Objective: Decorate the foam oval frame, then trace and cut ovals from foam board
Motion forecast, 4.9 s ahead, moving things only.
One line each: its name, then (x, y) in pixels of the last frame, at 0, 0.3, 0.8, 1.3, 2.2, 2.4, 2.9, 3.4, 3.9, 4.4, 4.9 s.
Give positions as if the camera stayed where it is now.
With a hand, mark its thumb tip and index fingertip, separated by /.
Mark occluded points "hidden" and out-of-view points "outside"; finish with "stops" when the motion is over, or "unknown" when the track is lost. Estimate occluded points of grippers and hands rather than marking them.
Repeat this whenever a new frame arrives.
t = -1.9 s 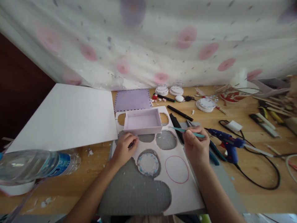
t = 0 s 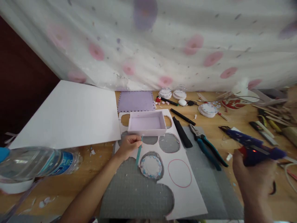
teal tweezers: (139, 153) (139, 155) (140, 157) (140, 158) (140, 157) (141, 158) (140, 157) (142, 159) (159, 167) (172, 143) (166, 144)
blue hot glue gun: (254, 147) (195, 138) (173, 142) (172, 142) (172, 142) (171, 143) (238, 141) (230, 141) stops
left hand: (141, 143)/(139, 147) (143, 146)/(139, 150) (144, 148)/(138, 151) (144, 148)/(138, 152) (144, 149)/(138, 151) (144, 149)/(138, 151) (143, 148)/(138, 151) (145, 147)/(141, 153) (159, 147)/(153, 155) (149, 163)/(144, 169) (148, 160)/(143, 166)
right hand: (232, 148)/(244, 154) (185, 142)/(194, 139) (170, 145)/(174, 144) (171, 146)/(173, 142) (171, 146)/(173, 143) (170, 146)/(173, 143) (225, 146)/(240, 151) (236, 161)/(242, 165) (161, 161)/(153, 157) (171, 143)/(169, 143) (165, 142)/(163, 145)

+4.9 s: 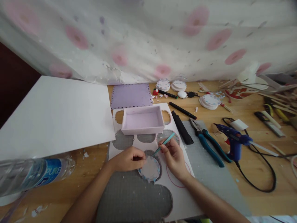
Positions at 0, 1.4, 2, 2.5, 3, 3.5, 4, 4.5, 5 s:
teal tweezers: (164, 144) (164, 145) (164, 145) (193, 138) (189, 141) (179, 143) (162, 148) (163, 149) (166, 144)
left hand: (145, 162)/(139, 169) (143, 162)/(139, 167) (143, 163)/(139, 167) (143, 163)/(139, 168) (143, 152)/(133, 165) (142, 145)/(144, 151) (143, 147)/(147, 149) (143, 148)/(146, 152) (142, 146)/(146, 146)
right hand: (162, 143)/(161, 145) (162, 146)/(160, 146) (162, 145)/(161, 145) (184, 140)/(188, 137) (186, 140)/(186, 140) (174, 143)/(177, 143) (158, 148)/(161, 147) (159, 149)/(162, 148) (163, 143)/(168, 143)

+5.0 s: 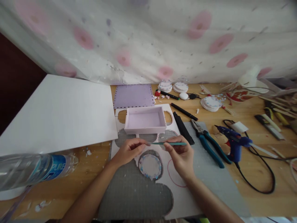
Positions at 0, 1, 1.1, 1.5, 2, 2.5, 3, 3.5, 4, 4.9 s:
teal tweezers: (169, 144) (178, 136) (177, 135) (166, 135) (152, 139) (155, 140) (155, 139) (155, 139) (165, 132) (165, 137)
lilac rectangular tray: (145, 120) (147, 124) (147, 124) (147, 124) (147, 126) stops
left hand: (144, 146)/(148, 145) (136, 140)/(135, 139) (136, 140)/(135, 139) (138, 141)/(135, 139) (139, 142)/(139, 137) (141, 141)/(142, 139) stops
right hand: (166, 142)/(170, 143) (172, 136)/(173, 136) (171, 136)/(172, 135) (160, 135)/(161, 135) (150, 139)/(153, 140) (153, 140)/(155, 140) (153, 139)/(156, 140) (154, 140)/(156, 140) (162, 131)/(165, 133) (164, 135)/(163, 140)

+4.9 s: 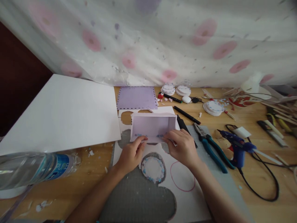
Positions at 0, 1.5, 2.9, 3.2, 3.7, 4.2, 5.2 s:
teal tweezers: (169, 139) (174, 144) (170, 141) (173, 140) (171, 140) (163, 142) (171, 140)
right hand: (168, 137)/(167, 142) (174, 140)/(172, 144) (171, 138)/(171, 142) (172, 138)/(174, 142) (169, 139)/(169, 141) (162, 142)/(164, 144) (172, 137)/(172, 142)

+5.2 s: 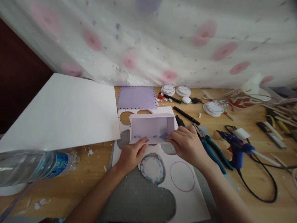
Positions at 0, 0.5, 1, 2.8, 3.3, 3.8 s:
teal tweezers: (170, 140) (171, 139) (170, 139) (183, 141) (184, 142) (185, 146)
left hand: (146, 146)/(148, 140) (146, 146)/(148, 140) (146, 146)/(148, 140) (143, 133)/(142, 133) unknown
right hand: (171, 137)/(171, 142) (171, 137)/(171, 141) (171, 136)/(170, 142) (181, 140)/(183, 142) (181, 140)/(183, 142) (181, 144)/(183, 147)

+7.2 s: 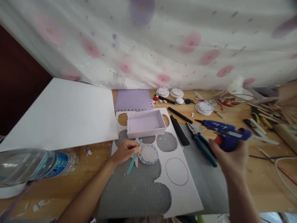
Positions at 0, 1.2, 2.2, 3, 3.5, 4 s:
teal tweezers: (133, 160) (133, 158) (134, 158) (133, 159) (135, 158) (157, 165)
blue hot glue gun: hidden (169, 143) (168, 142) (236, 140) (231, 142) (231, 142)
left hand: (140, 148)/(134, 156) (141, 150)/(129, 153) (141, 150)/(129, 152) (140, 149)/(132, 155) (140, 146)/(137, 155) (157, 146)/(153, 160)

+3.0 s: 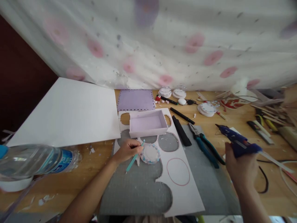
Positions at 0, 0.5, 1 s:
teal tweezers: (135, 158) (137, 157) (159, 164)
left hand: (142, 148)/(134, 154) (142, 145)/(139, 154) (159, 145)/(155, 159)
right hand: (225, 143)/(235, 148) (228, 158)/(242, 165) (160, 162)/(160, 168)

